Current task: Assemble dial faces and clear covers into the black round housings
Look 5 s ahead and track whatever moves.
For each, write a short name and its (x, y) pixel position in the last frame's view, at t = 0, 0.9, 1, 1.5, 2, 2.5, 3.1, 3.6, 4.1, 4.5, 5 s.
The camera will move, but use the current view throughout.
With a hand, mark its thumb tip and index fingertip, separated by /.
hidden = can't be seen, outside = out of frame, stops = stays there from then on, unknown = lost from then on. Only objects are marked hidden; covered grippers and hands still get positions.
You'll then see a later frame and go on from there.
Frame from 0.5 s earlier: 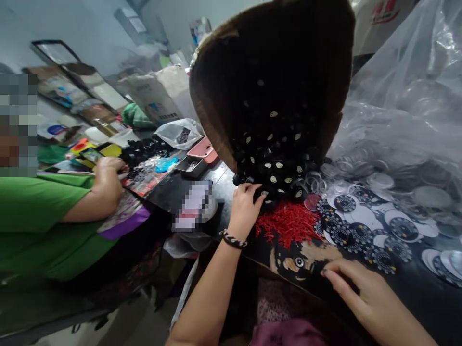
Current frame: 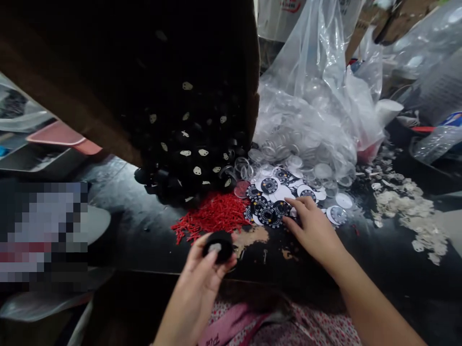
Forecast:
black round housing: (218, 248) (253, 248) (253, 249) (229, 266) (223, 247) (222, 248) (241, 242) (243, 256) (246, 246) (251, 251) (256, 244)
black printed dial face: hidden (257, 250) (257, 250) (230, 266) (223, 246) (224, 248) (244, 243) (247, 246) (250, 248) (253, 251) (256, 244)
red gauge needle: hidden hidden hidden hidden hidden (244, 245) (245, 248) (248, 250) (250, 251) (251, 252) (255, 244)
left hand: (211, 246)/(210, 235) (249, 250)/(250, 232) (249, 250)/(252, 233) (232, 267)/(231, 250) (221, 245)/(225, 235) (219, 248)/(221, 231) (243, 249)/(241, 238) (247, 261)/(243, 247) (242, 254)/(241, 240) (244, 251)/(244, 237) (243, 240)/(257, 236)
right hand: (286, 217)/(285, 203) (263, 239)/(261, 240) (263, 240)/(262, 238) (250, 247)/(242, 240) (247, 233)/(249, 236) (250, 245)/(250, 248) (253, 248)/(251, 257) (256, 259)/(260, 274) (255, 249)/(252, 255) (295, 218)/(292, 219) (314, 209)/(306, 199)

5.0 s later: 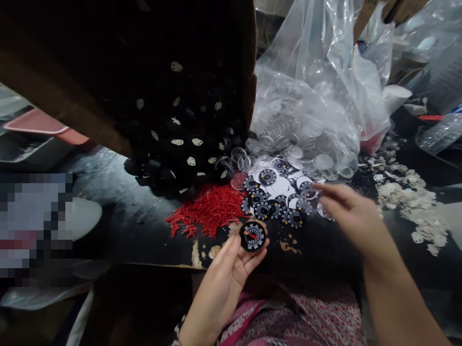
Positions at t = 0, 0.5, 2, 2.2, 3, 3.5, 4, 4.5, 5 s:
black round housing: (253, 235) (257, 254) hidden hidden hidden hidden hidden hidden hidden
clear round cover: (310, 191) (259, 250) hidden hidden hidden hidden hidden hidden hidden
black round housing: hidden hidden (232, 252) (223, 239) (232, 244) (238, 234) (233, 256) (215, 241) (225, 232)
black printed dial face: hidden hidden hidden (264, 209) (255, 218) (241, 235) (235, 257) (217, 241) (226, 232)
left hand: (239, 231)/(253, 226) (266, 255)/(264, 233) (231, 257)/(226, 232) (217, 242)/(220, 230) (210, 238)/(228, 226) (233, 240)/(236, 224) (232, 257)/(232, 240) (210, 242)/(214, 225) (220, 235)/(218, 221)
right hand: (314, 198)/(306, 188) (257, 227)/(264, 240) (242, 237)/(245, 247) (260, 218)/(256, 204) (262, 217)/(258, 209) (250, 227)/(250, 228) (249, 248)/(241, 240) (243, 226)/(245, 228) (237, 240)/(235, 246)

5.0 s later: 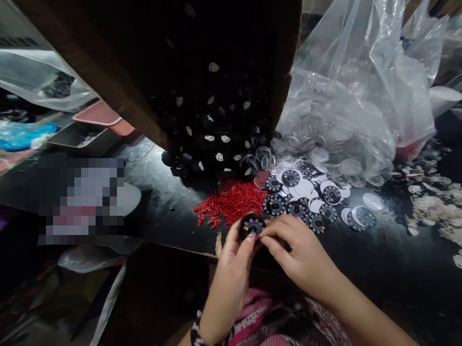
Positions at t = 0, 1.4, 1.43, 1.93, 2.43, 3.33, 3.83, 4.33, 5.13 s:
black round housing: (252, 228) (263, 235) (263, 234) (276, 233) (272, 225) (278, 245) hidden hidden hidden
black printed dial face: (253, 228) (264, 235) (264, 234) (279, 234) (272, 225) hidden hidden hidden hidden
red gauge needle: (258, 236) hidden hidden (278, 235) (271, 225) hidden hidden hidden hidden
clear round cover: hidden hidden hidden (344, 184) (298, 215) hidden hidden hidden hidden
left hand: (248, 230)/(244, 216) (261, 241)/(261, 228) (264, 241)/(263, 227) (273, 238)/(270, 221) (261, 222)/(272, 214) (281, 250)/(275, 233) unknown
right hand: (265, 237)/(263, 242) (271, 238)/(269, 244) (273, 238)/(271, 243) (341, 181)/(338, 178) (314, 221)/(310, 216) (290, 216)/(286, 237) (388, 236)/(380, 227) (338, 225)/(352, 199) (295, 197)/(304, 171)

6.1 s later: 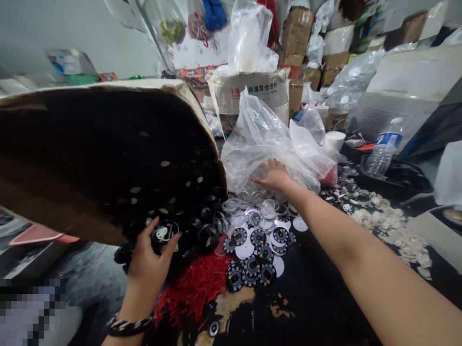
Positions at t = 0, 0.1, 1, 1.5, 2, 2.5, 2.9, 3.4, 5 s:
black round housing: (163, 235) (164, 236) (153, 285) (214, 336) (226, 315) (234, 333) outside outside hidden
black printed dial face: hidden hidden hidden (278, 257) (240, 313) (237, 331) outside outside hidden
clear plastic bag of covers: (263, 157) (262, 158) (255, 178) stops
left hand: (175, 232)/(155, 218) (177, 233)/(157, 219) (172, 286)/(144, 265) (223, 337)/(214, 306) (210, 314)/(222, 295) (233, 334)/(236, 306) outside outside unknown
right hand: (253, 179)/(260, 165) (254, 183)/(261, 170) (284, 251)/(279, 241) (277, 260)/(274, 243) (245, 301)/(237, 305) (240, 321)/(239, 310) outside (213, 324)/(208, 335) (237, 321)/(236, 329)

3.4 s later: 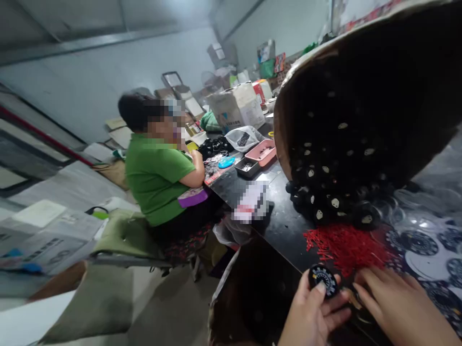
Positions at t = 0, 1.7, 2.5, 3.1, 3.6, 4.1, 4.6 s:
black round housing: (323, 282) hidden (422, 320) (419, 311) (446, 326) (445, 320) (456, 342)
black printed dial face: (323, 281) hidden hidden hidden (448, 327) (449, 323) hidden
red gauge needle: hidden (430, 319) hidden hidden (446, 327) hidden hidden
clear round cover: hidden hidden hidden hidden hidden outside (459, 340)
right hand: (373, 290)/(359, 291) (449, 329)/(450, 337) (455, 345)/outside (451, 330)/(441, 332) outside outside/(454, 293) outside

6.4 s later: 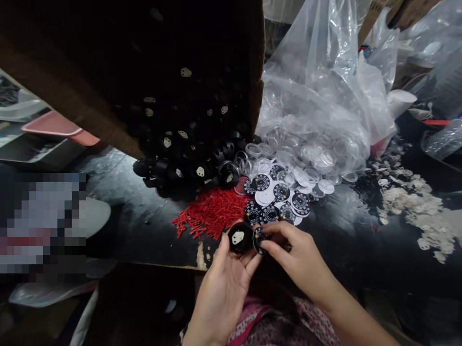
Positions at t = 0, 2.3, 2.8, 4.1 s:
black round housing: (240, 237) (243, 231) (247, 234) (257, 245)
black printed dial face: (258, 240) (245, 232) (250, 235) (258, 245)
red gauge needle: hidden (247, 239) (254, 241) (258, 250)
left hand: (230, 230)/(242, 220) (242, 233)/(236, 218) (252, 241)/(249, 230) (254, 250)/(255, 232)
right hand: (263, 243)/(262, 235) (255, 238)/(253, 244) (261, 240)/(260, 249) (264, 253)/(274, 266)

